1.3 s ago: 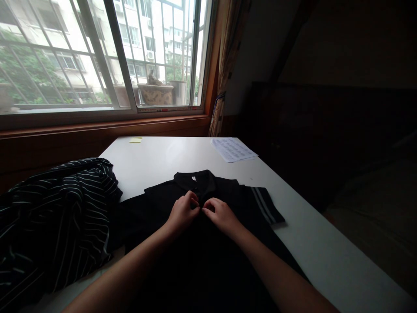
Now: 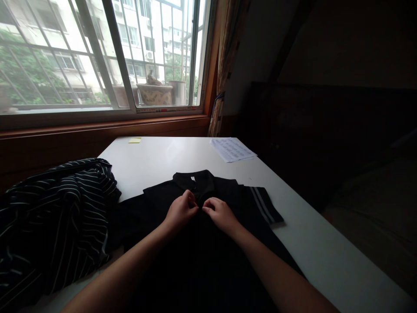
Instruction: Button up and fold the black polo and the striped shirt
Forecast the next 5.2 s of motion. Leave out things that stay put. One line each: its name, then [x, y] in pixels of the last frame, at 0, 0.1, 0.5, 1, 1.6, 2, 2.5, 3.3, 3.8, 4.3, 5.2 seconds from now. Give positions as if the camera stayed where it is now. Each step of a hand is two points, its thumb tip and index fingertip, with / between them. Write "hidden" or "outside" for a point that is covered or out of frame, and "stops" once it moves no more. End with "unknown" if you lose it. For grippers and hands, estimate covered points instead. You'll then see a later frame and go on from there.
left hand: [196, 208]/[195, 202] [195, 207]/[194, 201] [194, 207]/[201, 206] [190, 209]/[201, 207] [191, 219]/[206, 220] [191, 219]/[206, 219] [188, 212]/[199, 211] [189, 212]/[203, 210] [188, 214]/[204, 212] [189, 217]/[197, 219] [189, 205]/[199, 199]
right hand: [205, 208]/[204, 210] [207, 205]/[206, 207] [218, 198]/[216, 197] [220, 198]/[217, 197] [220, 198]/[217, 198] [219, 198]/[217, 198] [219, 199]/[217, 198] [219, 199]/[217, 198] [219, 199]/[217, 199] [219, 199]/[217, 199] [208, 203]/[203, 200]

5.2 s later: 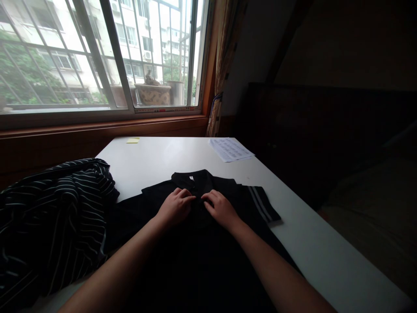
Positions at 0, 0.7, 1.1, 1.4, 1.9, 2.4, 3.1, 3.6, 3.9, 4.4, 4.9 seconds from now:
left hand: [187, 204]/[198, 198] [197, 200]/[196, 199] [195, 199]/[195, 201] [197, 197]/[197, 198] stops
right hand: [206, 202]/[202, 200] [206, 199]/[205, 200] [207, 199]/[210, 187] [206, 198]/[209, 184] [203, 199]/[204, 186] [203, 198]/[204, 188] [202, 198]/[204, 190] stops

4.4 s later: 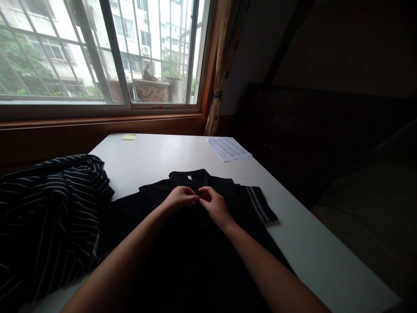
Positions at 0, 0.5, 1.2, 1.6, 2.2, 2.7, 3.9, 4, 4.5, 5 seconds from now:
right hand: [200, 199]/[199, 191] [200, 199]/[199, 190] [200, 199]/[200, 199] stops

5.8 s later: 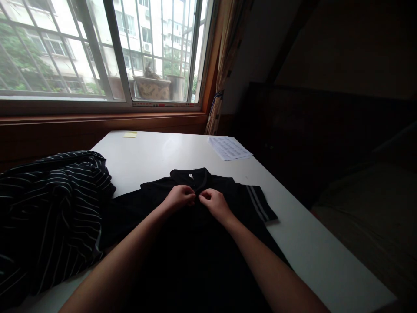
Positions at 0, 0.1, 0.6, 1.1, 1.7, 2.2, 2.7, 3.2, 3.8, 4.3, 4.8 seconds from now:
left hand: [196, 196]/[196, 198] [196, 196]/[196, 198] [195, 196]/[195, 198] [193, 192]/[192, 194] [191, 193]/[190, 186] [190, 193]/[189, 188] [186, 198]/[195, 199] [187, 197]/[196, 199] [189, 197]/[196, 197] [190, 200]/[199, 202] [188, 197]/[198, 197]
right hand: [200, 197]/[200, 198] [201, 197]/[200, 198] [201, 196]/[200, 197] [205, 194]/[203, 194] [204, 197]/[203, 185] [200, 203]/[193, 196] [207, 198]/[201, 196] [209, 197]/[203, 196] [205, 201]/[200, 194] [204, 201]/[200, 194] [205, 200]/[203, 192]

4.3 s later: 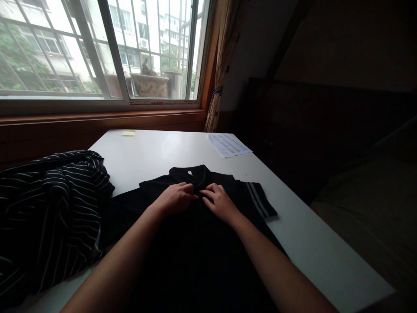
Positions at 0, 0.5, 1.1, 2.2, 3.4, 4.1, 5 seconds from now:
left hand: [190, 198]/[199, 199] [187, 195]/[198, 194] [188, 195]/[197, 193] [187, 195]/[196, 197] [182, 191]/[187, 195] [182, 189]/[187, 193] [187, 205]/[191, 192]
right hand: [204, 199]/[199, 192] [205, 197]/[203, 189] [205, 197]/[203, 189] [205, 197]/[203, 189] [205, 197]/[203, 190] [206, 197]/[204, 190] [206, 206]/[203, 200]

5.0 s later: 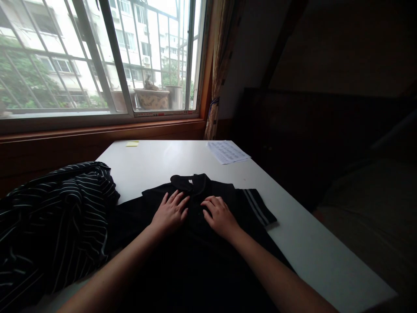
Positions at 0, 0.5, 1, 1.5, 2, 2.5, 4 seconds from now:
black polo shirt: [199, 246] [199, 245] [196, 232] [194, 228] stops
left hand: [187, 210]/[191, 198] [185, 196]/[190, 189] [190, 191]/[191, 190] [190, 189]/[193, 185] [189, 193]/[193, 192] [192, 190]/[194, 188] [193, 192]/[194, 191]
right hand: [205, 211]/[202, 206] [206, 200]/[200, 188] [204, 193]/[200, 192] [208, 189]/[204, 187] [208, 188]/[204, 186] [206, 187]/[201, 184] [201, 192]/[200, 181]

